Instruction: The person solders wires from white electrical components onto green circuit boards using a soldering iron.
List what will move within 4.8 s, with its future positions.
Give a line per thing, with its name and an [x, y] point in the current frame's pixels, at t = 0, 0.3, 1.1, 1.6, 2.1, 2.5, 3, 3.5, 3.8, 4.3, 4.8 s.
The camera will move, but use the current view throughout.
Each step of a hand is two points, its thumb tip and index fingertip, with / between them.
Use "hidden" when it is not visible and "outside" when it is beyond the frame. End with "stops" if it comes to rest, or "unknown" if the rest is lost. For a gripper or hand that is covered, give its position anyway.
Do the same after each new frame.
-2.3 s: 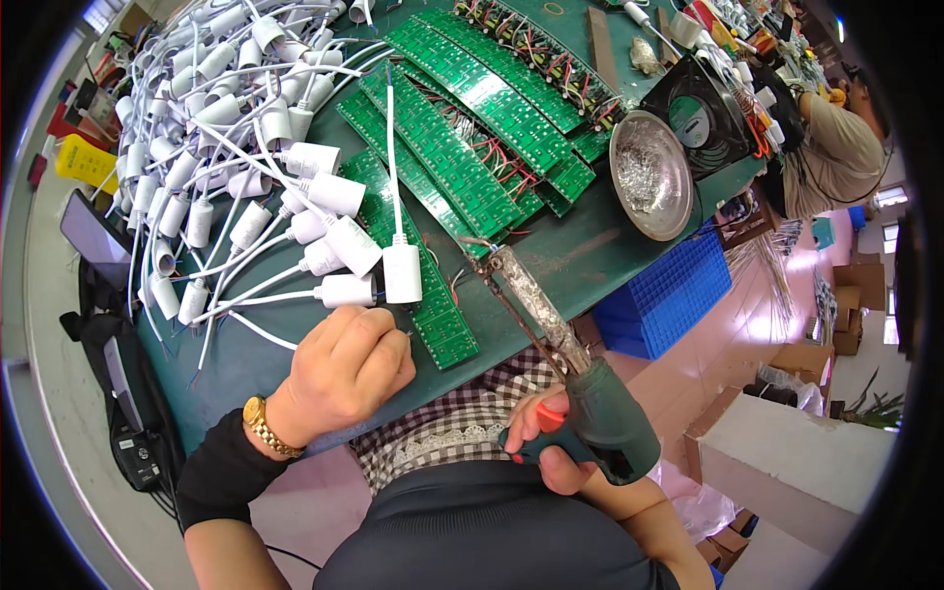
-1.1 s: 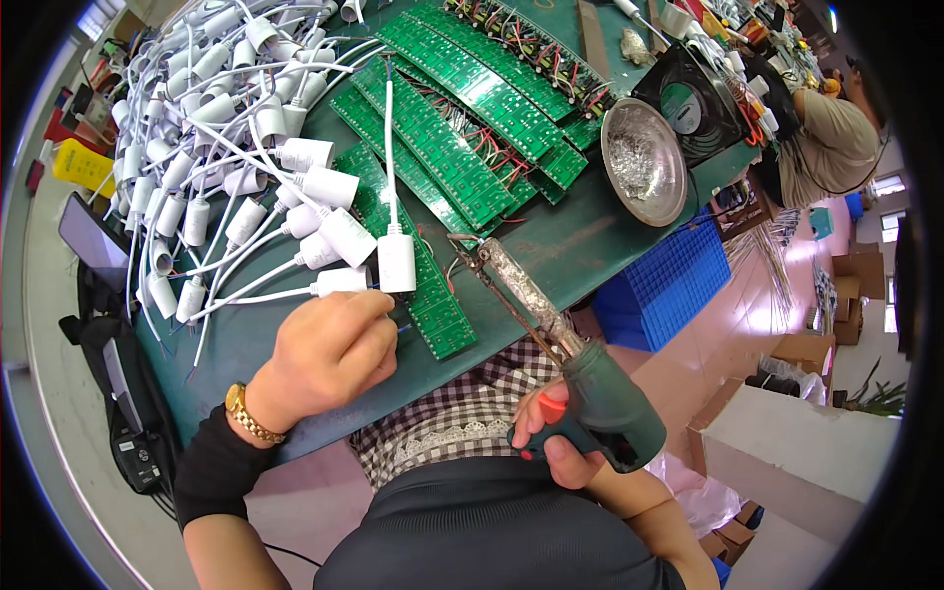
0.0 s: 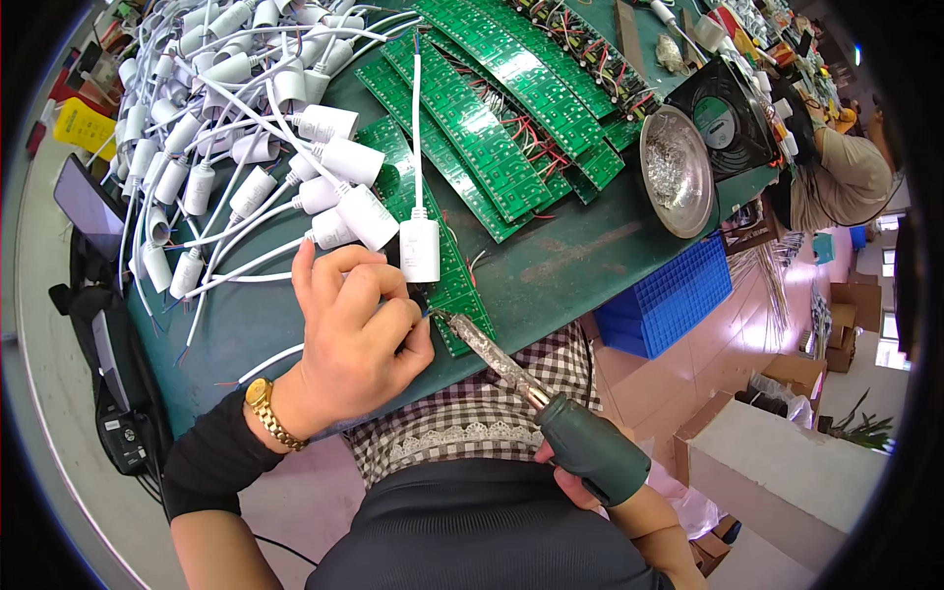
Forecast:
green soldering gun: [565, 420] [564, 421] [598, 410] [582, 431] [568, 428] [567, 429] [607, 419] [612, 300] [600, 275] [582, 266] [579, 264]
left hand: [410, 324]/[406, 322] [412, 323]/[407, 324] [412, 322]/[404, 326] [412, 330]/[411, 328] [421, 329]/[415, 328] [418, 327]/[422, 321] [422, 324]/[423, 323] [425, 325]/[426, 322] [432, 324]/[424, 320] [402, 313]/[402, 295] [174, 176]/[170, 167]
right hand: [538, 466]/[544, 436] [538, 471]/[540, 444] [559, 470]/[557, 418] [546, 475]/[545, 436] [541, 481]/[542, 450] [541, 471]/[547, 443] [548, 454]/[548, 430] [593, 383]/[553, 331] [568, 364]/[540, 305] [552, 350]/[530, 293] [556, 347]/[527, 289]

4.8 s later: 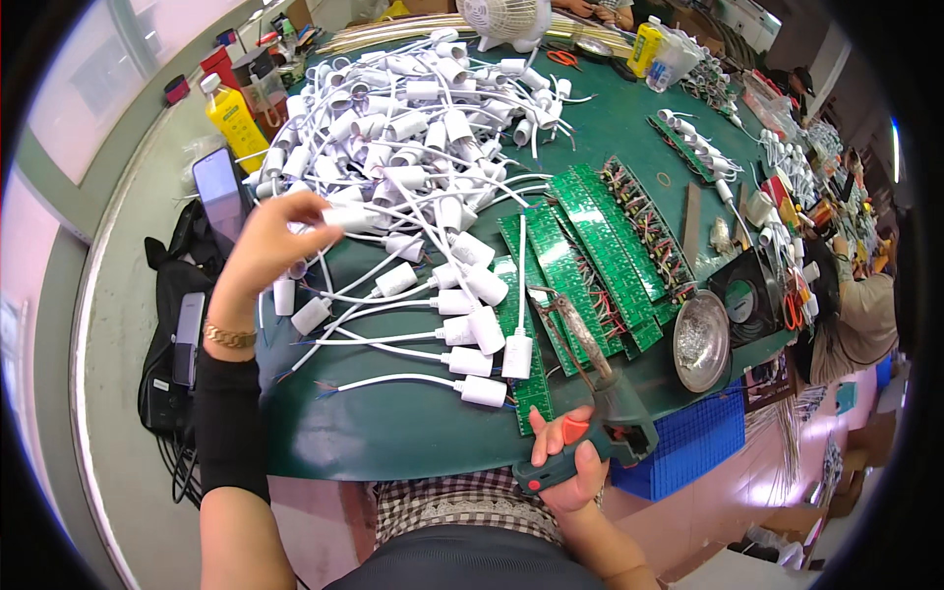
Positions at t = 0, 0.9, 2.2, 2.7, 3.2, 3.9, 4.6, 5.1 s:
green soldering gun: [615, 397] [610, 411] [625, 453] [618, 457] [593, 516] [580, 525] [596, 520] [595, 524]
white lamp socket with cable: [348, 218] hidden hidden hidden [491, 425] stops
left hand: [333, 233]/[328, 223] [488, 433]/[493, 422] [475, 420]/[486, 410] [463, 401]/[471, 404] [494, 421]/[499, 417] stops
right hand: [587, 449]/[575, 408] [571, 460]/[564, 420] [586, 501]/[584, 462] [579, 506]/[579, 467] [553, 539]/[554, 520] [548, 559]/[558, 535] [569, 541]/[572, 533] [564, 547]/[569, 535]

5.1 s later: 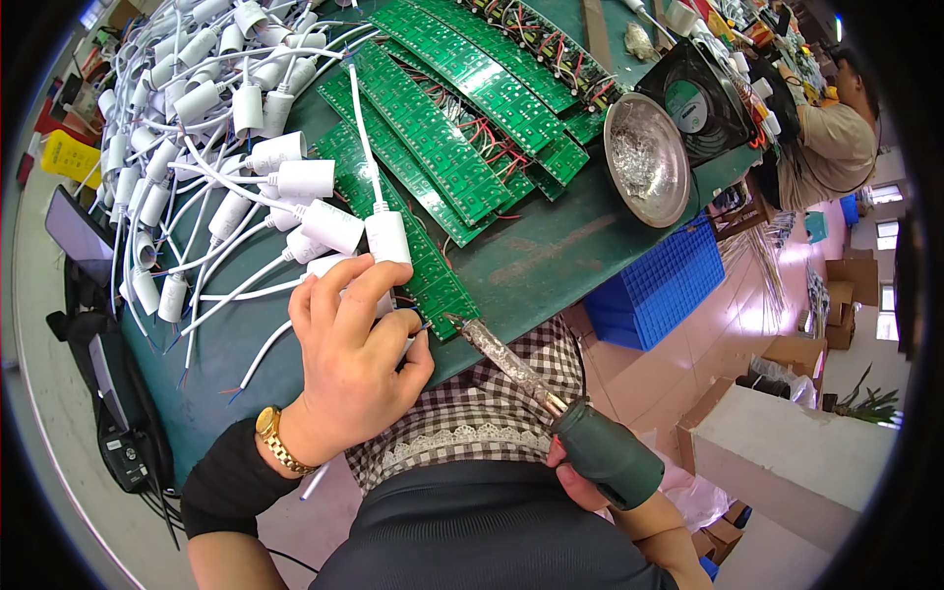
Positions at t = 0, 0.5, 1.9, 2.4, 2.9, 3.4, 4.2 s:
green soldering gun: [581, 425] [576, 422] [576, 331] [580, 312] [601, 368] [586, 435] [565, 431]
right hand: [552, 463]/[554, 446] [548, 470]/[546, 445] [535, 422]/[517, 366] [534, 399]/[522, 345] [553, 443]/[553, 390] [557, 465]/[548, 429] [547, 458]/[541, 448]

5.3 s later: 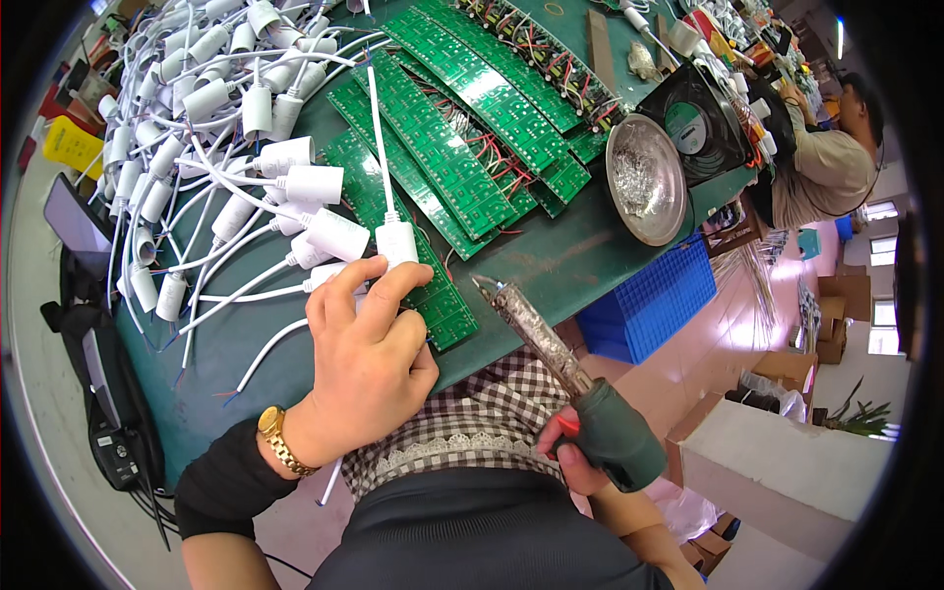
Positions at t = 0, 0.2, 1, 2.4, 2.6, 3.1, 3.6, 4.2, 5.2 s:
green soldering gun: [600, 407] [613, 341] [599, 279] [600, 267] [619, 275] [665, 297] [740, 340] [725, 301] [664, 290]
green circuit board with white sockets: [409, 242] [409, 242] [409, 242] [400, 253] [399, 288] [114, 148] hidden outside outside
white lamp socket with cable: hidden hidden hidden [366, 317] [370, 359] hidden hidden hidden hidden
white lamp socket with cable: hidden hidden hidden [390, 361] [390, 400] [361, 196] outside hidden hidden
right hand: [548, 452]/[551, 409] [562, 407]/[557, 362] [555, 353]/[549, 300] [568, 328]/[556, 292] unknown

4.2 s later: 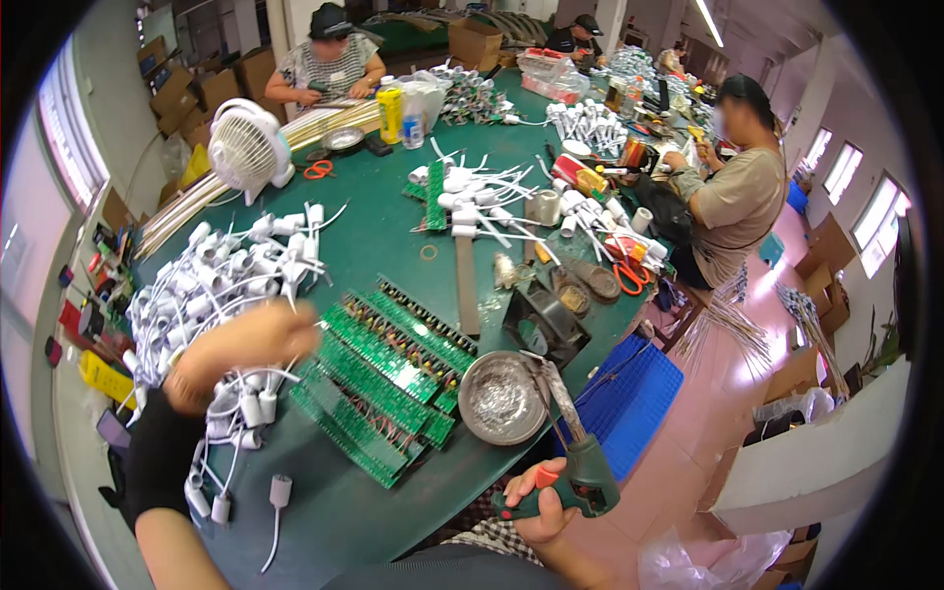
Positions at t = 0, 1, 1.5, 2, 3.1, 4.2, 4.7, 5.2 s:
green soldering gun: [586, 457] [516, 476] [495, 473] [481, 468] [431, 437] [449, 483] [437, 483] [433, 478]
green circuit board with red wires: [351, 426] [355, 418] [328, 496] [356, 499] [337, 483] stops
white lamp socket with cable: [280, 491] hidden hidden [310, 457] [292, 463] [300, 463] stops
left hand: [312, 346]/[305, 337] [335, 438]/[340, 425] [312, 509]/[317, 502] [325, 462]/[324, 451] [301, 458]/[294, 452] [304, 465]/[291, 453] stops
right hand: [547, 495]/[550, 463] [496, 521]/[491, 493] [476, 521]/[471, 494] [471, 514]/[459, 488] [425, 489]/[421, 464] [440, 533]/[431, 515] [433, 529]/[424, 513] [421, 523]/[421, 516]

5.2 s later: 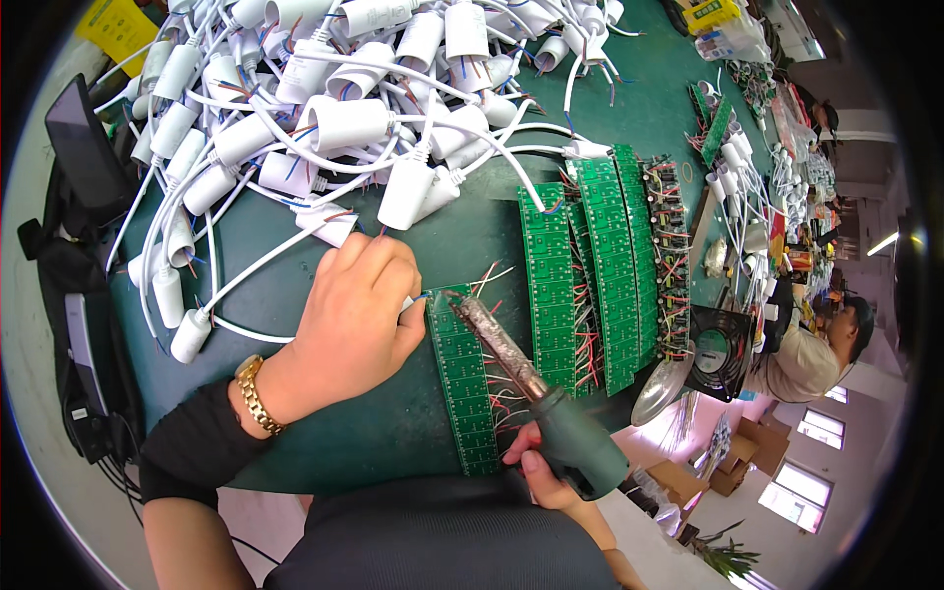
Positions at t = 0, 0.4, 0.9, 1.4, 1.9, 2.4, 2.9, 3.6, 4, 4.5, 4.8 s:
green soldering gun: [559, 417] [571, 408] [577, 396] [569, 400] [554, 399] [548, 398] [614, 396] [580, 396] stops
white lamp socket with cable: [406, 304] [406, 306] [405, 309] [416, 309] hidden hidden hidden hidden [463, 375] stops
white lamp socket with cable: [438, 193] [438, 193] [438, 193] [438, 193] [438, 193] [438, 193] [438, 193] [438, 193] [435, 197] [408, 385] hidden
left hand: [403, 307]/[409, 292] [399, 305]/[407, 290] [408, 304]/[410, 292] [403, 303]/[410, 292] [405, 296]/[412, 286] [409, 295]/[412, 286] [409, 294]/[412, 282] [416, 282]/[413, 270] [376, 190]/[423, 172] [415, 414]/[415, 382] [398, 315]/[407, 308]
right hand: [510, 458]/[514, 449] [523, 459]/[531, 415] [530, 449]/[534, 407] [527, 454]/[530, 419] [515, 449]/[519, 419] [511, 445]/[516, 434] [565, 453]/[559, 413] [540, 455]/[529, 407] [533, 442]/[528, 401] [534, 445]/[531, 399] [526, 445]/[527, 402]

